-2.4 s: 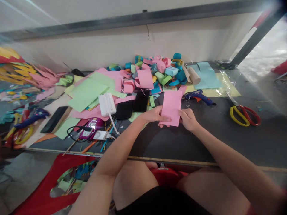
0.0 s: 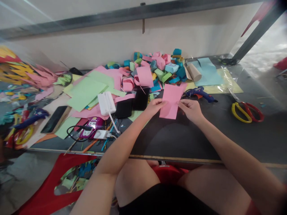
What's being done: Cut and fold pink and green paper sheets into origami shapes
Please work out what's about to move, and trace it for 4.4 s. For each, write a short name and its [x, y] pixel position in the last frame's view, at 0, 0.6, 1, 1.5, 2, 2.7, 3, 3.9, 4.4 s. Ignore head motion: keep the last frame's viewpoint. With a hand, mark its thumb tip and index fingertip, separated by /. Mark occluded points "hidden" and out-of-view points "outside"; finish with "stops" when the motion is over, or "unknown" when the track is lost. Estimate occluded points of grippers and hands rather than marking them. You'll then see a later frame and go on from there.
pink paper sheet: [171, 102] [169, 110] [169, 107] [168, 106] [167, 103] [173, 108] [172, 103] [172, 105] [173, 109]
left hand: [170, 102]/[168, 105] [166, 102]/[168, 103] [171, 105]/[169, 97] [168, 99]/[167, 100] [168, 99]/[165, 96] [177, 115]/[173, 112] [173, 105]/[168, 108] [171, 102]/[164, 109] [174, 107]/[168, 109]
right hand: [176, 103]/[176, 106] [176, 105]/[175, 104] [171, 108]/[173, 102] [169, 108]/[172, 111] [170, 109]/[172, 111] [178, 100]/[181, 107] [177, 99]/[178, 105] [175, 103]/[178, 108] [178, 101]/[184, 114]

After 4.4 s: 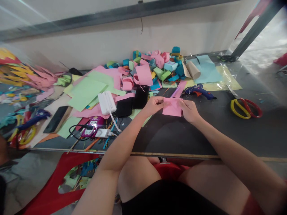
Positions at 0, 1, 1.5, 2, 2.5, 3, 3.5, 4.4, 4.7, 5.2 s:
pink paper sheet: [172, 107] [170, 104] [172, 101] [170, 100] [168, 98] [172, 99] [172, 99] [175, 105] [174, 104] [172, 100]
left hand: [174, 104]/[168, 106] [169, 100]/[167, 103] [173, 105]/[169, 109] [172, 100]/[167, 108] [170, 98]/[165, 107] [174, 105]/[168, 110] [174, 105]/[169, 108] [175, 112]/[171, 113] [172, 103]/[167, 108] [170, 99]/[167, 102]
right hand: [177, 98]/[183, 111] [170, 106]/[178, 116] [171, 105]/[178, 115] [175, 100]/[175, 110] [170, 104]/[173, 111] [169, 107]/[172, 111] [173, 104]/[177, 114] [178, 104]/[184, 114] [175, 105]/[184, 113] [174, 100]/[175, 108]

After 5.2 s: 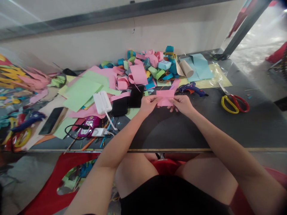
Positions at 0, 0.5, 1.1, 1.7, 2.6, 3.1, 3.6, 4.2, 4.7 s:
pink paper sheet: [165, 98] [165, 97] [164, 97] [164, 96] [168, 98] [168, 88] [169, 96] [167, 93] [166, 96]
left hand: [163, 97]/[160, 100] [167, 101]/[164, 105] [165, 99]/[162, 103] [164, 99]/[162, 103] [165, 101]/[162, 106] [150, 89]/[151, 95] [156, 93]/[151, 101] [157, 93]/[147, 102] [157, 96]/[157, 95]
right hand: [166, 98]/[168, 105] [164, 103]/[168, 107] [166, 100]/[169, 107] [166, 99]/[169, 103] [165, 105]/[164, 93] [178, 89]/[179, 95] [172, 97]/[177, 95] [180, 87]/[181, 95] [173, 96]/[173, 96]

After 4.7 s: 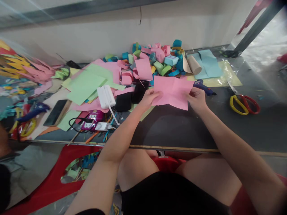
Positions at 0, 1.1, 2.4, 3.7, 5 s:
pink paper sheet: [172, 93] [175, 98] [172, 106] [172, 106] [178, 106]
left hand: [163, 92]/[163, 91] [170, 97]/[169, 97] [163, 107]/[162, 109] [161, 105]/[163, 104] [169, 111]/[169, 111]
right hand: [181, 93]/[180, 93] [176, 94]/[175, 95] [177, 105]/[182, 107] [177, 102]/[185, 104] [181, 117]/[182, 109]

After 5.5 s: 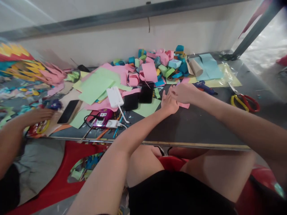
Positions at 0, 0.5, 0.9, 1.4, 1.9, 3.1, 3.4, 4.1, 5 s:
pink paper sheet: [180, 105] hidden hidden hidden [177, 101] [179, 97] [181, 96] [178, 94] [178, 98]
right hand: [169, 97]/[170, 96] [172, 108]/[169, 86] [173, 101]/[171, 82] [174, 105]/[168, 99] [178, 102]/[178, 101] [183, 96]/[185, 100] [187, 94]/[187, 86] [188, 97]/[188, 98] [177, 112]/[174, 110]

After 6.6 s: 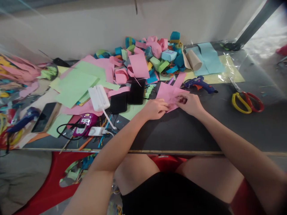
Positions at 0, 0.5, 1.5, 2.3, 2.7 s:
left hand: [164, 109]/[170, 110] [164, 113]/[167, 117] [177, 125]/[172, 113] [182, 126]/[172, 113] [179, 117]/[174, 107]
right hand: [177, 102]/[175, 99] [177, 103]/[174, 96] [177, 102]/[177, 100] [183, 118]/[177, 108] [186, 115]/[182, 111]

